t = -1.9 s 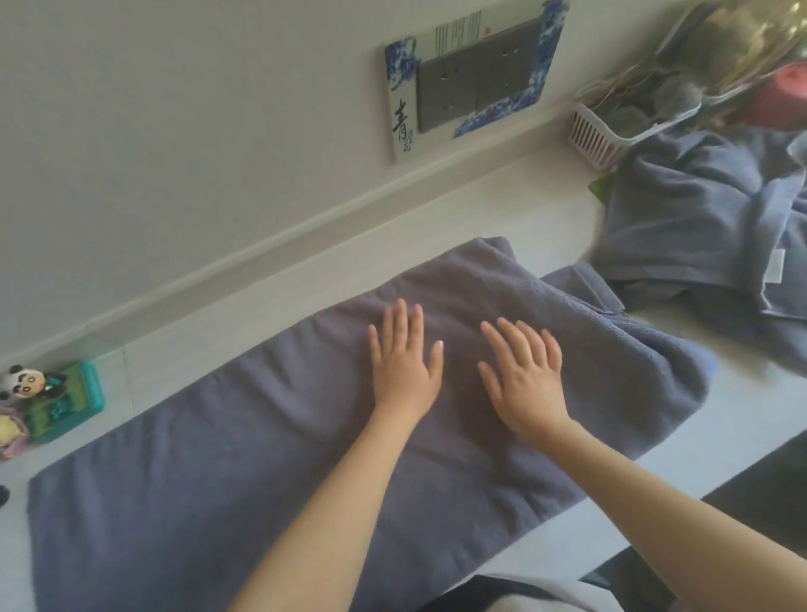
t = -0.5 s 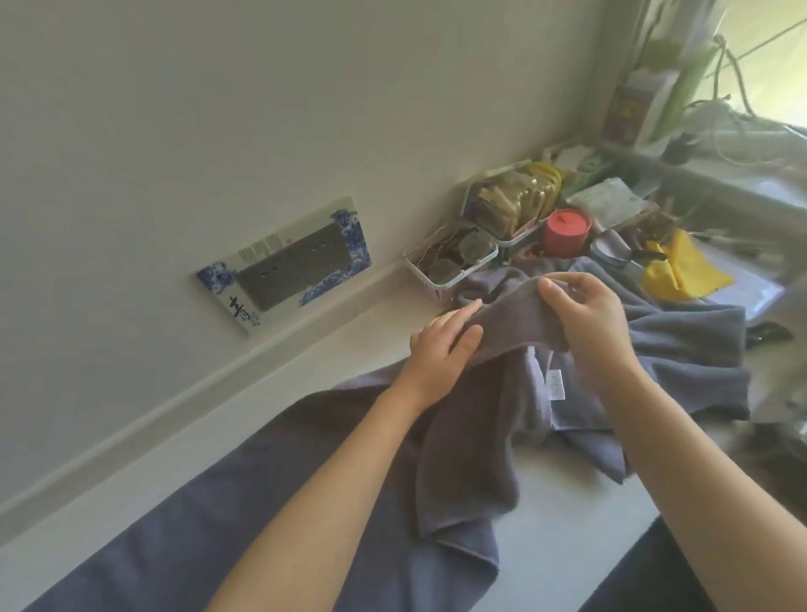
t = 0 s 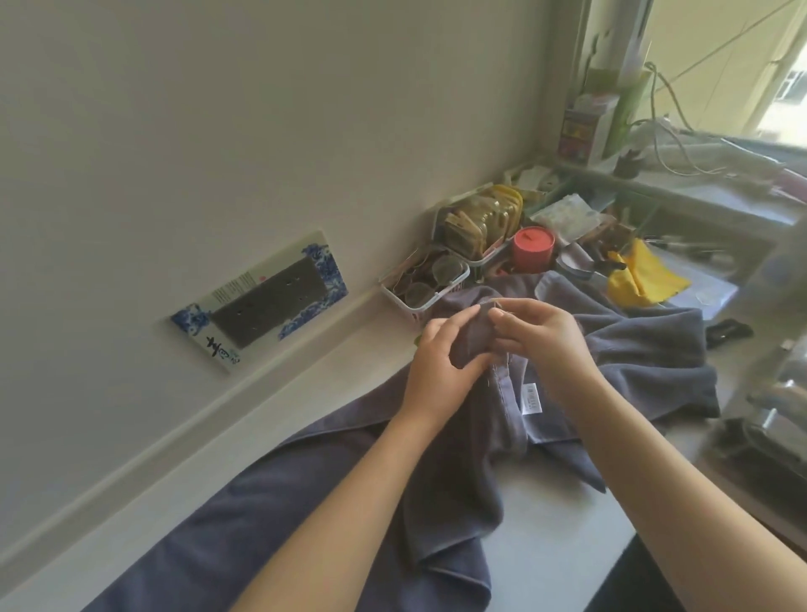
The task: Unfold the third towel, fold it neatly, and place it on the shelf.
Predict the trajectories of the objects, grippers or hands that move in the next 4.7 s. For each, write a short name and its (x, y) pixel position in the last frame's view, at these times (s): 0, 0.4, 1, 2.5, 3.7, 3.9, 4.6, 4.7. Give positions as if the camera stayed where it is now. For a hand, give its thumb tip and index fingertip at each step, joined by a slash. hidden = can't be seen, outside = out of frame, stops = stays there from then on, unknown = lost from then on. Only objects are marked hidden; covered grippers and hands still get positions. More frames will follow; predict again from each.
gray-purple towel: (429, 492) (399, 482) (481, 405) outside outside outside outside outside
left hand: (493, 352)/(479, 304) (415, 286)/(419, 290) (426, 204)/(421, 223) outside outside outside outside outside
right hand: (494, 312)/(487, 306) (451, 352)/(456, 359) (613, 275)/(610, 297) outside outside outside outside outside

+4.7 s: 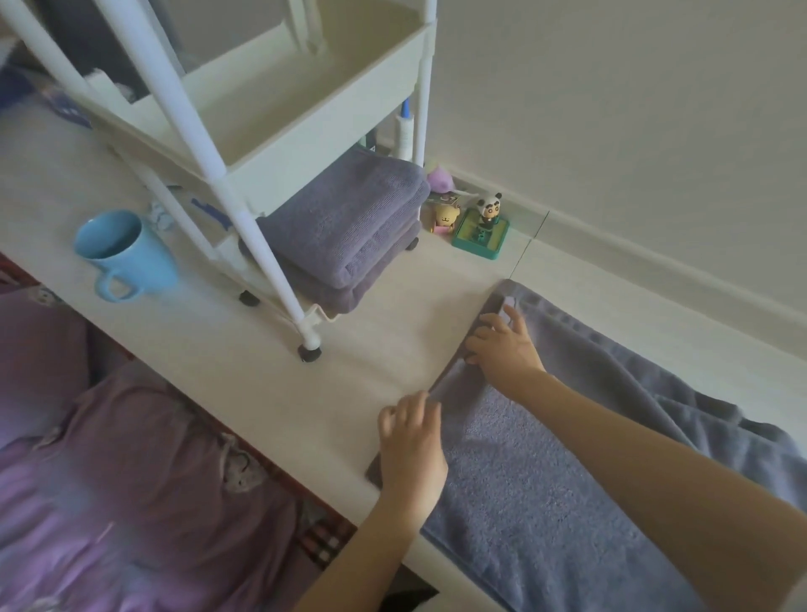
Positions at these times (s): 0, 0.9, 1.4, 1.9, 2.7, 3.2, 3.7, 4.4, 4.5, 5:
gray-purple towel: (580, 467) (560, 444) (571, 442) (568, 438) (588, 453) (580, 455) (597, 468) (623, 486) (632, 491) (641, 486)
left hand: (431, 460)/(438, 417) (475, 373)/(463, 359) (494, 347)/(484, 322) (490, 299)/(482, 300) (502, 285)/(493, 268) (552, 331)/(546, 296) (622, 372)/(619, 331) (669, 392)/(641, 346) (666, 386)/(639, 343) (709, 399)/(690, 359)
right hand: (468, 351)/(465, 343) (507, 285)/(505, 286) (507, 284)/(513, 286) (520, 289)/(523, 286) (613, 336)/(626, 349) (656, 368)/(677, 380) (725, 432)/(749, 453) (799, 442)/outside (801, 448)/outside outside

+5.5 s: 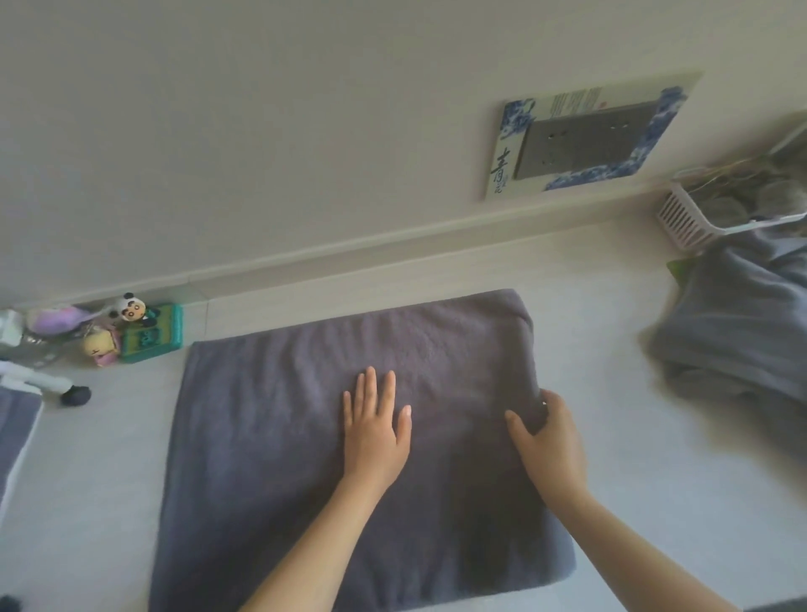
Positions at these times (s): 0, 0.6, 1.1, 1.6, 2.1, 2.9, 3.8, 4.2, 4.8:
gray-purple towel: (353, 448) (326, 466) (356, 453) (357, 451) (351, 448) (373, 446) stops
left hand: (406, 407)/(388, 374) (376, 439)/(359, 393) (385, 441)/(362, 408) (430, 463)/(410, 428) (432, 465)/(411, 427) (447, 484)/(430, 430) (439, 418)/(429, 388) (425, 391)/(408, 356) (380, 389)/(364, 363)
right hand: (510, 410)/(531, 392) (441, 454)/(469, 454) (586, 459)/(586, 473) (553, 483)/(565, 516) (570, 508)/(563, 510) (564, 535)/(585, 497) (524, 408)/(537, 373) (510, 320)/(520, 292) (471, 351)/(480, 321)

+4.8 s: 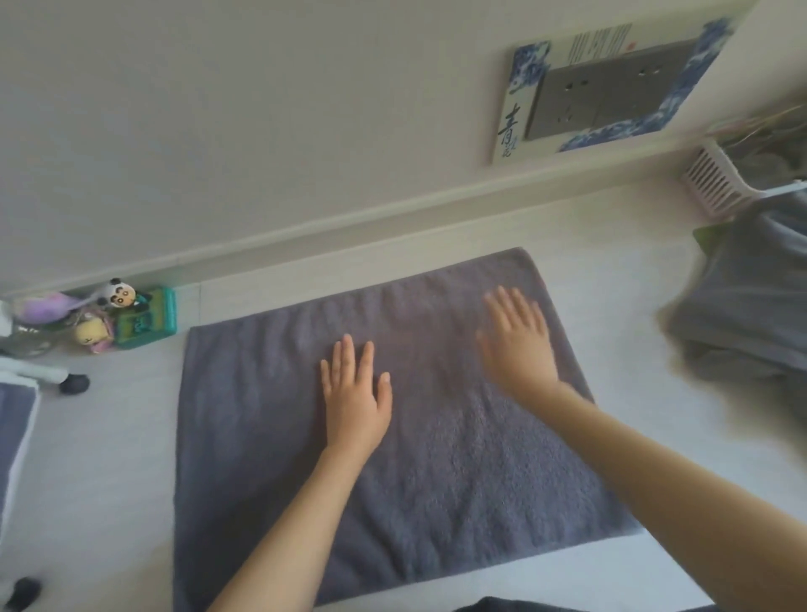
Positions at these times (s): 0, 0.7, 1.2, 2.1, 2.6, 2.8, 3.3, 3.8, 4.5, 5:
gray-purple towel: (391, 429) (422, 434) (422, 460) (431, 461) (489, 511) (497, 507) (520, 445) (520, 432) stops
left hand: (380, 375)/(363, 347) (323, 496)/(321, 442) (267, 509)/(291, 484) (297, 565)/(308, 534) (346, 587)/(323, 575) (389, 574)/(363, 548) (448, 417)/(440, 391) (448, 377)/(440, 371) (473, 475)/(477, 428) (437, 488)/(441, 458)
right hand: (476, 335)/(485, 300) (490, 447)/(493, 400) (327, 571)/(344, 530) (322, 587)/(328, 581) outside outside (542, 498)/(573, 509) (571, 457)/(585, 458) (513, 501)/(527, 470) (505, 555)/(517, 526)

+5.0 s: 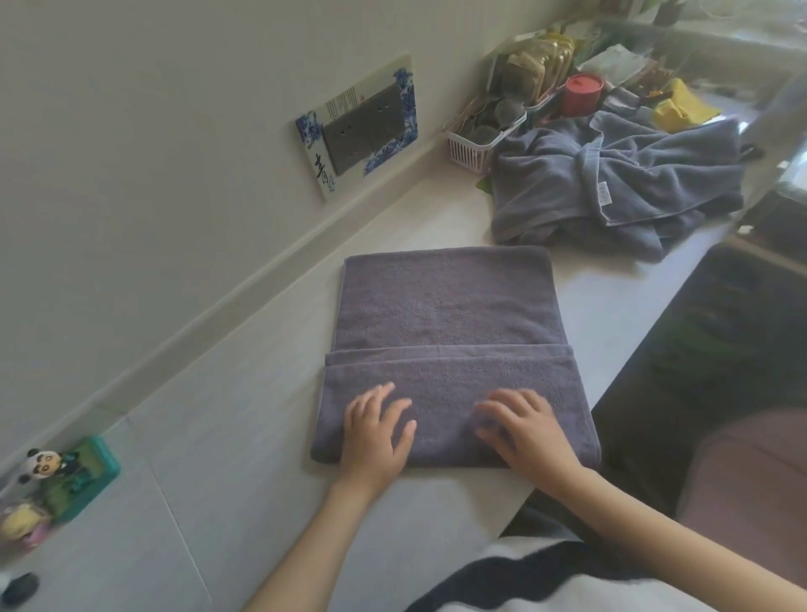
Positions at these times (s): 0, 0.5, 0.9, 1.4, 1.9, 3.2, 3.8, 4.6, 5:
gray-purple towel: (451, 356) (451, 355) (453, 368) (446, 422) (451, 388) (442, 373) (452, 369) (494, 361) (511, 351)
left hand: (412, 419)/(406, 404) (429, 480)/(422, 442) (438, 467)/(433, 454) (443, 480)/(428, 483) (398, 334)/(394, 342) (381, 372)/(360, 359) (354, 386)/(335, 404) (448, 314)/(411, 313) (452, 314)/(425, 318)
right hand: (478, 423)/(478, 406) (464, 449)/(471, 442) (474, 449)/(479, 440) (492, 452)/(492, 448) (437, 312)/(453, 322) (482, 331)/(489, 302) (434, 359)/(436, 333) (503, 322)/(479, 326) (462, 295)/(439, 320)

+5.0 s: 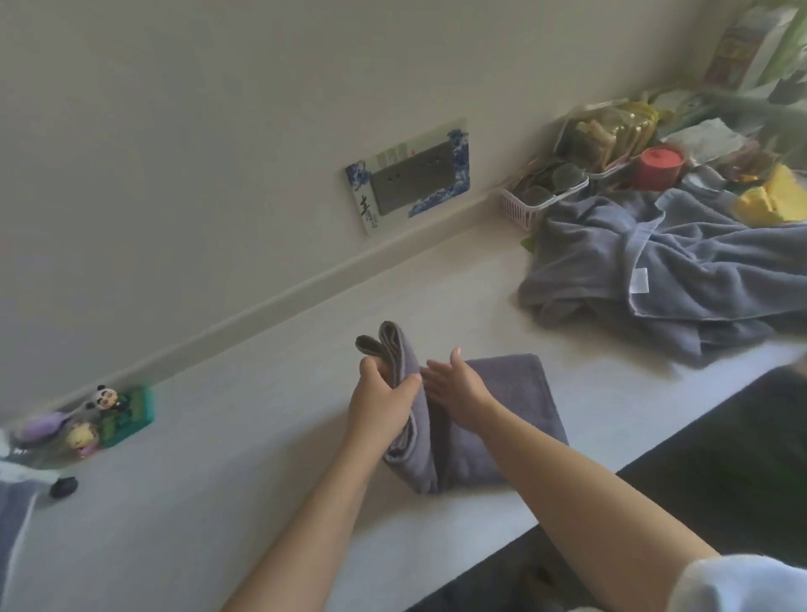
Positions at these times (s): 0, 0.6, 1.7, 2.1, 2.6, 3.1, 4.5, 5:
gray-purple towel: (460, 423) (488, 412) (508, 404) (502, 405) (502, 405) (472, 431) outside outside
left hand: (415, 371)/(393, 368) (468, 363)/(436, 354) (489, 383)/(479, 360) (505, 403)/(486, 371) (500, 404)/(489, 368) (440, 419)/(429, 429) outside outside
right hand: (452, 352)/(432, 369) (518, 362)/(497, 375) (537, 398)/(539, 394) (521, 388)/(521, 351) (518, 393)/(529, 358) (495, 407)/(512, 394) outside outside

